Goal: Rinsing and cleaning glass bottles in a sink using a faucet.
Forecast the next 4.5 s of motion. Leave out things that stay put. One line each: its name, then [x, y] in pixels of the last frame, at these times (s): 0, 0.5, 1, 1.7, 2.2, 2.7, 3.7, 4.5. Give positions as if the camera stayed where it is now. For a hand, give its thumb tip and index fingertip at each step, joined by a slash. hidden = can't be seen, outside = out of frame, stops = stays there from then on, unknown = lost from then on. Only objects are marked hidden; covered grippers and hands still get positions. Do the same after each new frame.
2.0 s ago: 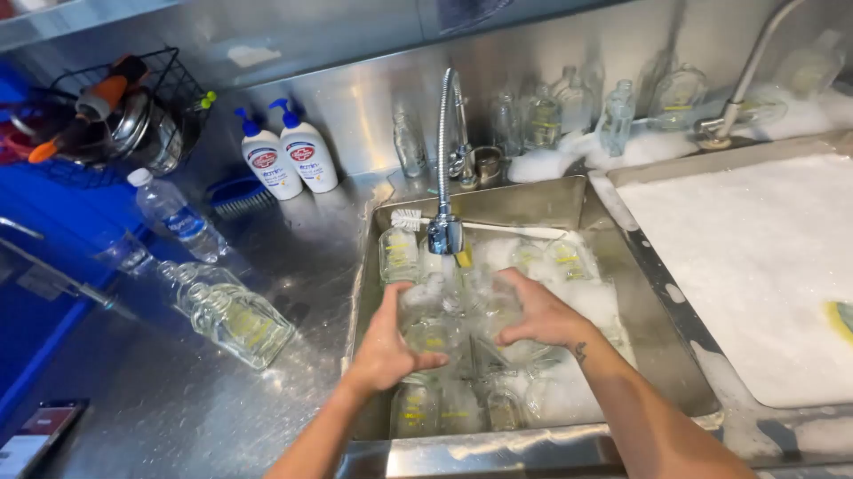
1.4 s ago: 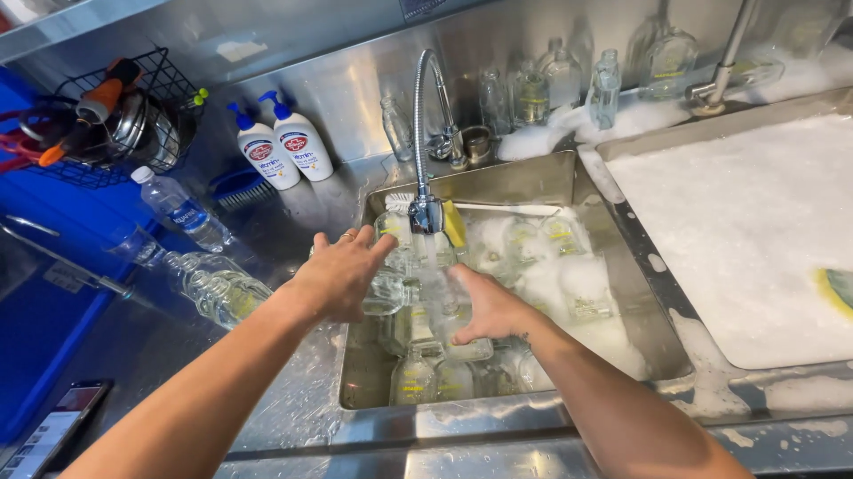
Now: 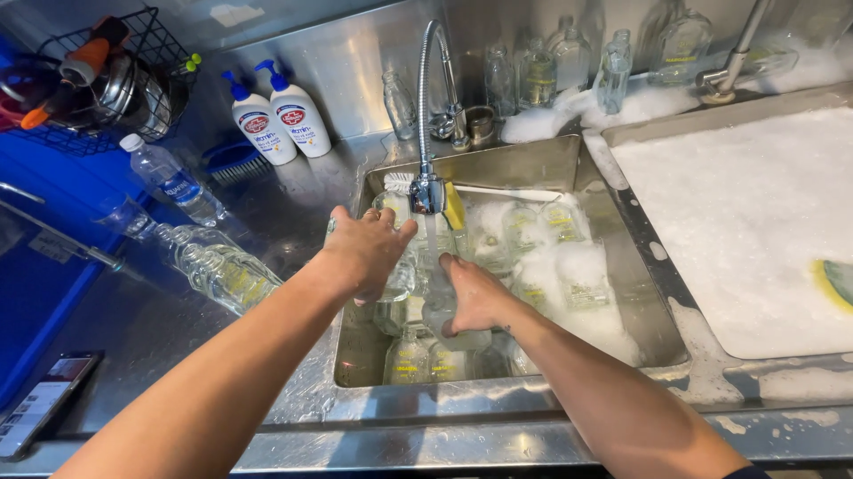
bunch of clear glass bottles with yellow print: [378, 262] [371, 259] [365, 251] [364, 250] [366, 251] [347, 262] [310, 300] [302, 310]
bunch of clear glass bottles with yellow print: [448, 303] [449, 308] [449, 306] [448, 312] [453, 319] stops
left hand: [354, 296]/[401, 239] [348, 295]/[397, 237] [359, 288]/[411, 229] [389, 283]/[424, 232] [398, 276]/[414, 252] [382, 285]/[404, 263] [315, 312]/[344, 292] [310, 322]/[341, 300]
right hand: [448, 338]/[444, 276] [449, 341]/[443, 276] [441, 337]/[442, 275] [440, 342]/[434, 285] [446, 346]/[436, 283] [447, 351]/[442, 284] [452, 353]/[434, 292] [446, 350]/[442, 292]

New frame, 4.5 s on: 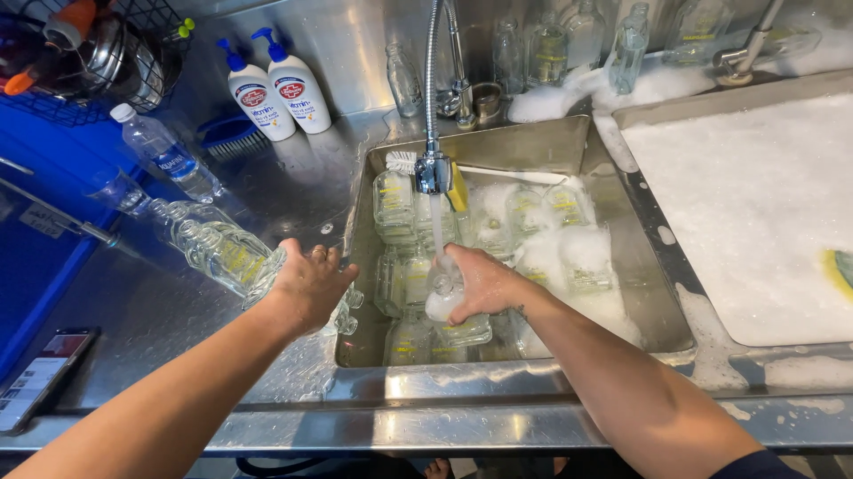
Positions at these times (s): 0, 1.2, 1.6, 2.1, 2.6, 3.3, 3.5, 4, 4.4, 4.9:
left hand: [313, 297]/[344, 276] [317, 291]/[350, 271] [319, 289]/[350, 268] [318, 290]/[349, 269] [316, 293]/[352, 268] [314, 298]/[351, 268] [311, 299]/[351, 267] [317, 289]/[343, 263] [305, 313]/[344, 259] [295, 332]/[343, 252]
right hand: [451, 328]/[447, 270] [444, 308]/[457, 244] [447, 310]/[459, 248] [448, 308]/[459, 248] [449, 310]/[459, 250] [451, 312]/[459, 249] [453, 311]/[458, 249] [446, 307]/[453, 245] [445, 309]/[451, 246] [448, 305]/[453, 239]

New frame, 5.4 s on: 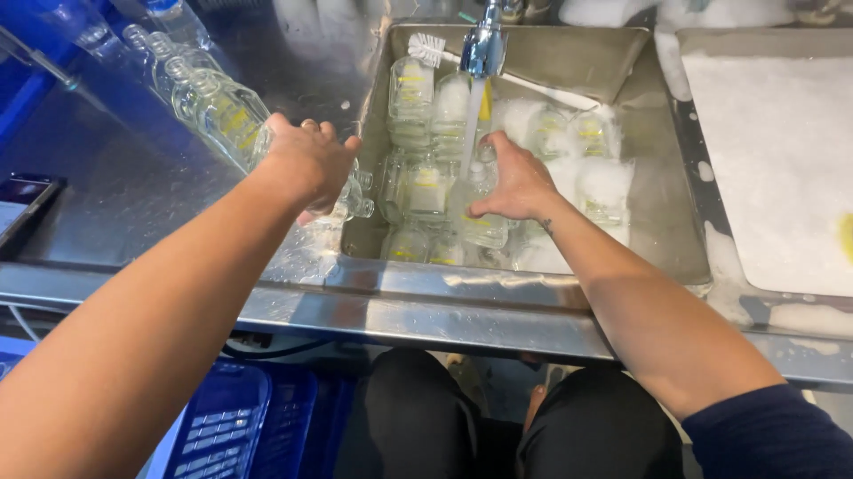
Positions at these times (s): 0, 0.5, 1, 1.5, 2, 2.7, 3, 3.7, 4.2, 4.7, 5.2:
bunch of clear glass bottles with yellow print: [313, 173] [312, 176] [360, 51] [387, 91] [392, 90] [401, 96] [402, 102] [399, 107] [450, 149] [469, 168] [470, 167]
bunch of clear glass bottles with yellow print: [480, 200] [474, 200] [470, 193] [462, 190] [465, 191] [470, 200] [469, 192] [466, 182] [582, 116] [591, 105] [601, 99]
left hand: [302, 205]/[347, 150] [302, 207]/[347, 152] [400, 93]/outside [428, 113]/[351, 53] [426, 114]/[354, 55] [435, 122]/[370, 61] [436, 129]/[370, 68] [439, 128]/[366, 76] [475, 191]/[429, 122] [484, 207]/[457, 131] [486, 204]/[460, 125]
right hand: [471, 220]/[481, 151] [460, 220]/[476, 152] [457, 209]/[477, 144] [447, 201]/[472, 148] [446, 202]/[478, 158] [456, 214]/[464, 156] [455, 203]/[470, 144] [463, 171]/[492, 131] [633, 93]/[602, 104] [642, 100]/[600, 106] [656, 95]/[610, 99]

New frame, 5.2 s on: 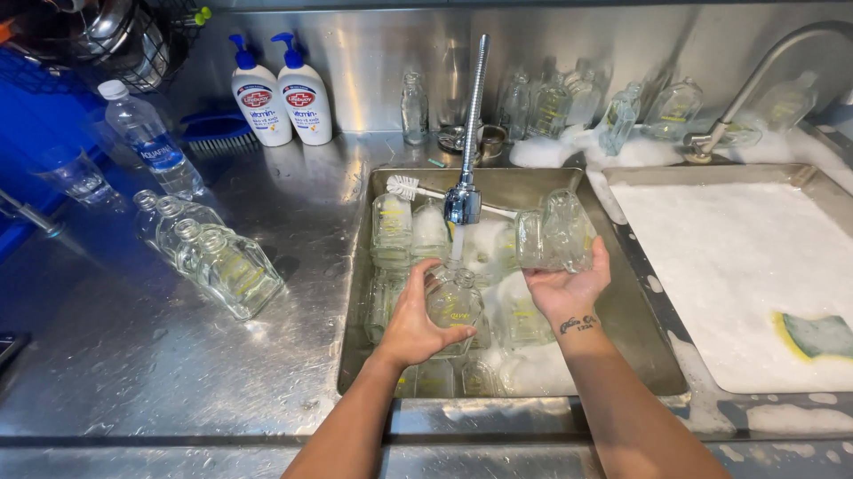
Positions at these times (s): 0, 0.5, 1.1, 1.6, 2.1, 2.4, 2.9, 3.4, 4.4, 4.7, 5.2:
bunch of clear glass bottles with yellow print: [453, 302] [454, 303] [452, 303] [451, 301] [451, 300] [451, 301] [448, 325] [451, 325] [459, 312] [448, 300] [455, 302]
bunch of clear glass bottles with yellow print: [554, 236] [557, 232] [554, 229] [548, 226] [548, 226] [549, 227] [546, 228] [546, 230] [541, 232] [534, 236] [532, 232]
left hand: [472, 337]/[440, 264] [474, 339]/[443, 265] [471, 338]/[441, 265] [471, 336]/[440, 264] [472, 336]/[438, 263] [470, 340]/[439, 265] [475, 354]/[448, 277] [474, 353]/[445, 278] [483, 336]/[450, 272] [472, 322]/[431, 269] [474, 328]/[442, 264]
right hand: [598, 235]/[561, 233] [605, 230]/[564, 224] [599, 227]/[562, 219] [594, 224]/[561, 217] [600, 224]/[563, 216] [600, 220]/[562, 213] [597, 226]/[559, 226] [595, 225]/[560, 228] [586, 228]/[561, 231] [580, 225]/[561, 237] [578, 223]/[551, 230]

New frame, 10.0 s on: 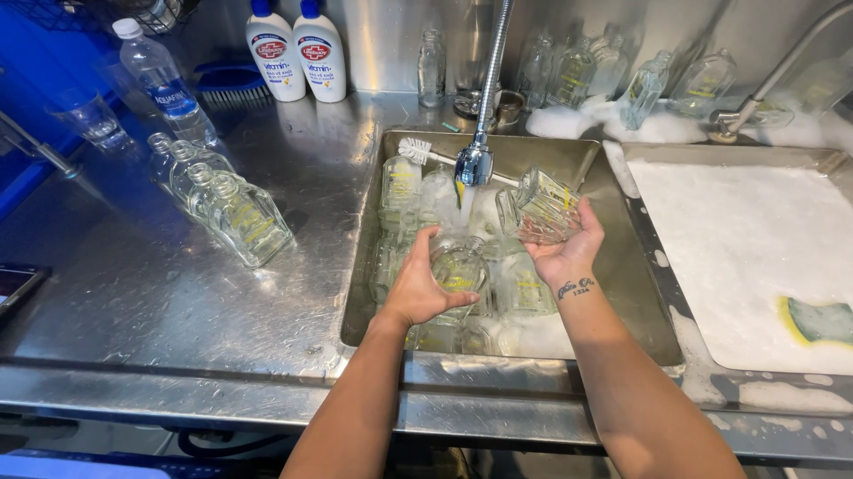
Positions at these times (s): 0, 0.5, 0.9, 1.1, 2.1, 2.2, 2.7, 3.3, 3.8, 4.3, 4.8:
bunch of clear glass bottles with yellow print: [457, 271] [459, 269] [474, 272] [467, 279] [359, 203] [361, 201] [363, 190] [380, 175] [397, 203] [361, 217] [373, 198]
bunch of clear glass bottles with yellow print: [538, 209] [541, 209] [546, 211] [559, 212] [468, 298] [466, 298] [467, 287] [467, 291] [474, 286] [478, 284] [462, 291]
left hand: [478, 304]/[442, 234] [479, 301]/[446, 232] [486, 297]/[474, 229] [478, 274]/[488, 239] [382, 247]/[428, 214] [382, 247]/[430, 213] [390, 232]/[427, 204] [409, 222]/[463, 185] [396, 221]/[445, 192] [390, 237]/[429, 214] [413, 218]/[442, 204]
right hand: [582, 192]/[558, 203] [585, 192]/[562, 203] [581, 196]/[567, 205] [572, 197]/[582, 200] [461, 316]/[441, 252] [457, 314]/[441, 250] [463, 300]/[460, 231] [461, 305]/[456, 231] [471, 304]/[466, 228] [473, 302]/[467, 228] [456, 307]/[448, 234]

